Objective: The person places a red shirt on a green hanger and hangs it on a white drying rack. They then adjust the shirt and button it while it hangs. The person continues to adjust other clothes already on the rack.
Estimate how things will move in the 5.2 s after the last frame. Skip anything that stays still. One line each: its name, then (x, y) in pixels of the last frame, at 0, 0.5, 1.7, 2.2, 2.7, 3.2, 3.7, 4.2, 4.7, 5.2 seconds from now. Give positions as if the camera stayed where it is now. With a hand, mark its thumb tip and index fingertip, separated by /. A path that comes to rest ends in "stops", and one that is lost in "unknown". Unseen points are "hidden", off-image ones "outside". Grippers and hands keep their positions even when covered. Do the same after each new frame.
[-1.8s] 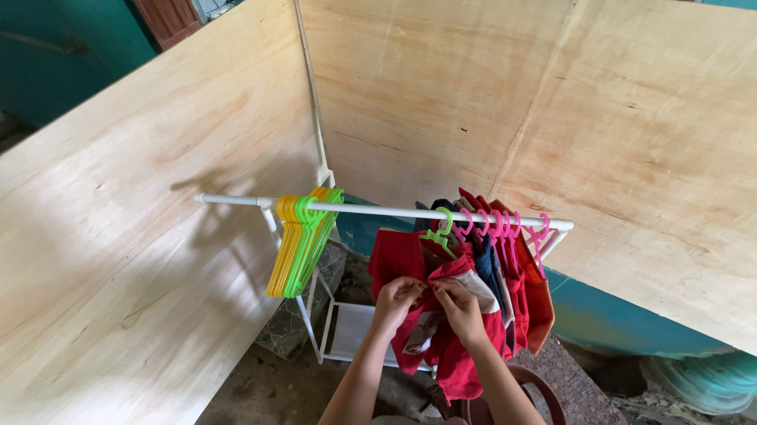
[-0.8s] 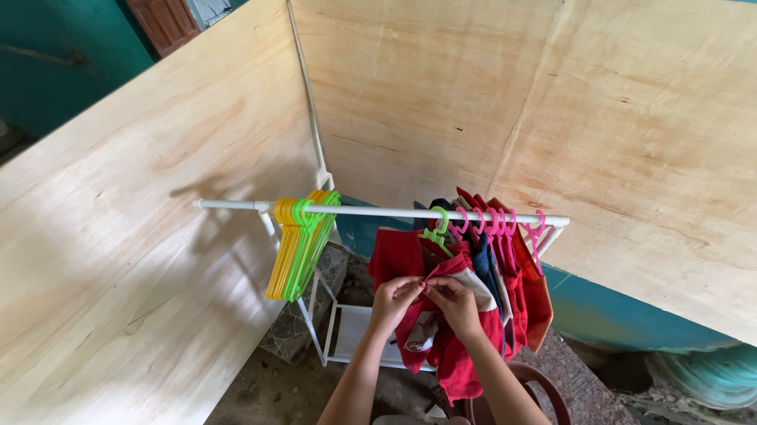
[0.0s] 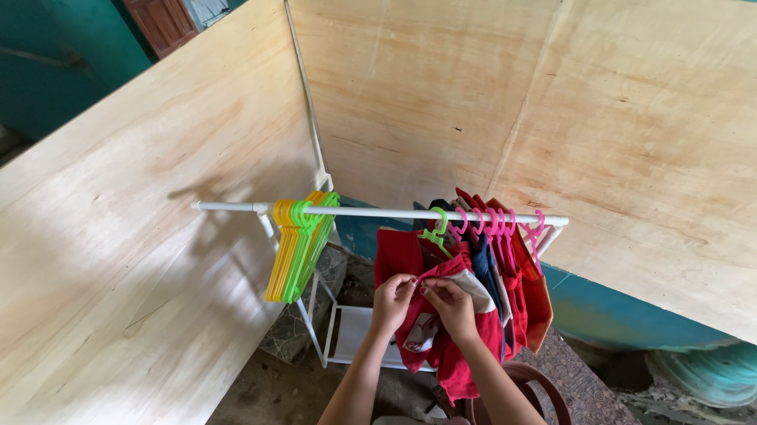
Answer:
left hand: (415, 282)/(417, 280) (416, 283)/(420, 282) (418, 289)/(420, 282) (418, 286)/(421, 281) (420, 288)/(421, 282) (421, 295)/(420, 285) (420, 300)/(421, 296) (410, 296)/(414, 292) stops
right hand: (420, 291)/(425, 282) (424, 287)/(427, 282) (430, 285)/(431, 283) (431, 288)/(432, 282) (431, 300)/(431, 289) (430, 302)/(430, 290) (428, 307)/(429, 290) (434, 306)/(428, 298) (428, 304)/(426, 298) (414, 305)/(422, 299)

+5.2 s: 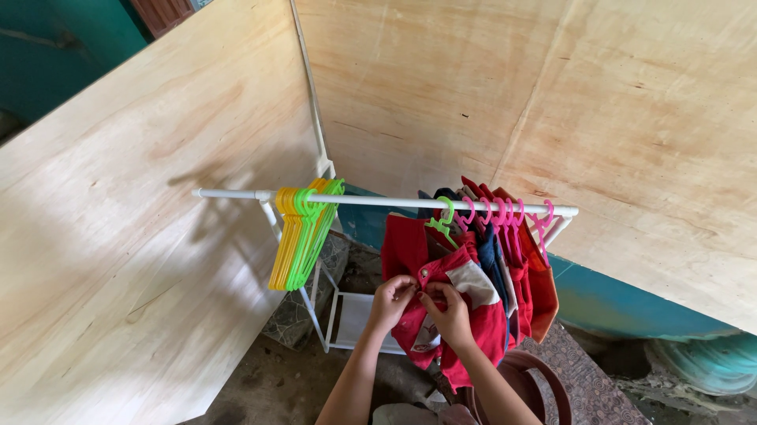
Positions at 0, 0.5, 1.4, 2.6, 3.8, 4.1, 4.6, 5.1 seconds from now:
left hand: (415, 288)/(418, 283) (417, 292)/(421, 283) (409, 292)/(416, 286) (419, 312)/(417, 294) (419, 315)/(419, 301) stops
right hand: (419, 293)/(427, 287) (426, 295)/(430, 290) (432, 302)/(424, 296) (433, 311)/(427, 299) (431, 319)/(431, 299) stops

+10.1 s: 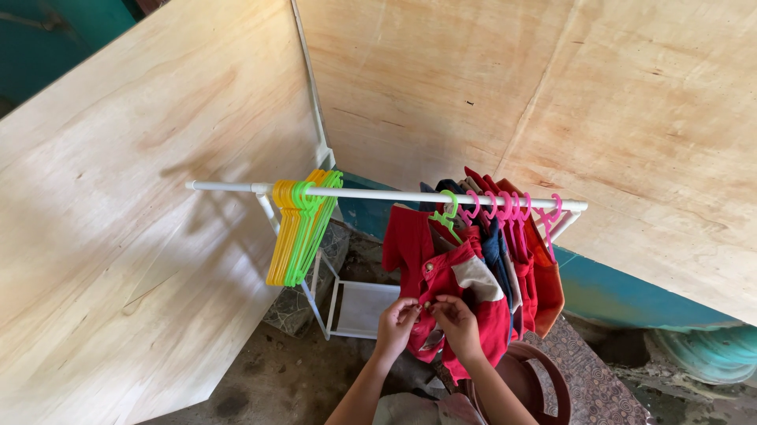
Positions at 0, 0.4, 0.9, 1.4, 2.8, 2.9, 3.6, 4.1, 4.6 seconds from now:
left hand: (421, 310)/(422, 304) (417, 310)/(419, 301) (418, 320)/(422, 310) (421, 340)/(424, 329) (405, 325)/(423, 328) (405, 324)/(425, 327) (406, 322)/(427, 329) (405, 322)/(424, 326) (421, 312)/(423, 306)
right hand: (435, 312)/(437, 297) (430, 320)/(428, 308) (430, 319)/(428, 309) (430, 327)/(428, 316) (427, 343)/(427, 328) (427, 343)/(428, 328) (428, 344)/(431, 328) (435, 340)/(435, 326) (451, 335)/(450, 322)

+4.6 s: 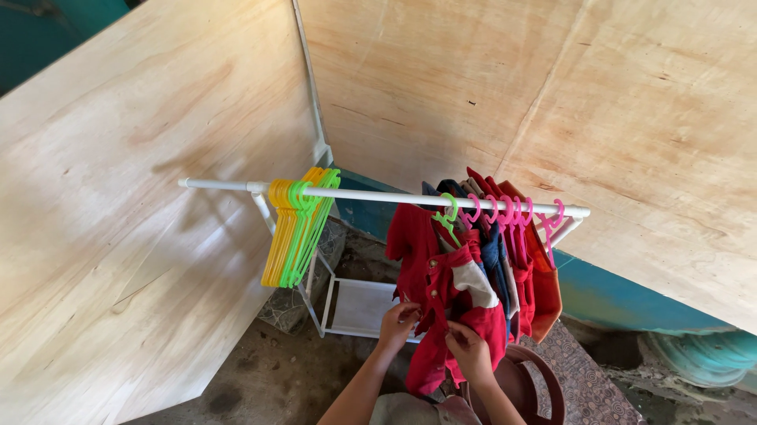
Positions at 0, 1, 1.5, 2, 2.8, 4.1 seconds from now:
left hand: (419, 313)/(420, 307) (421, 318)/(422, 307) (413, 320)/(413, 314) (409, 330)/(409, 330) (408, 343)/(405, 342) (410, 344)/(411, 338)
right hand: (448, 337)/(448, 323) (456, 336)/(456, 323) (453, 337)/(453, 324) (447, 341)/(448, 328) (432, 344)/(436, 330) (430, 353)/(426, 340)

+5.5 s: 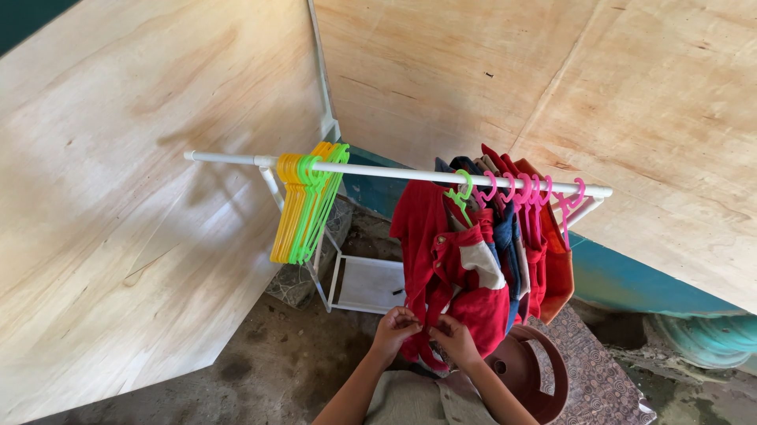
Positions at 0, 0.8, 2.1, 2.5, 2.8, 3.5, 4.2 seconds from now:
left hand: (419, 327)/(415, 315) (421, 322)/(419, 315) (421, 315)/(413, 306) stops
right hand: (431, 332)/(429, 321) (432, 325)/(434, 311) (439, 319)/(435, 303) stops

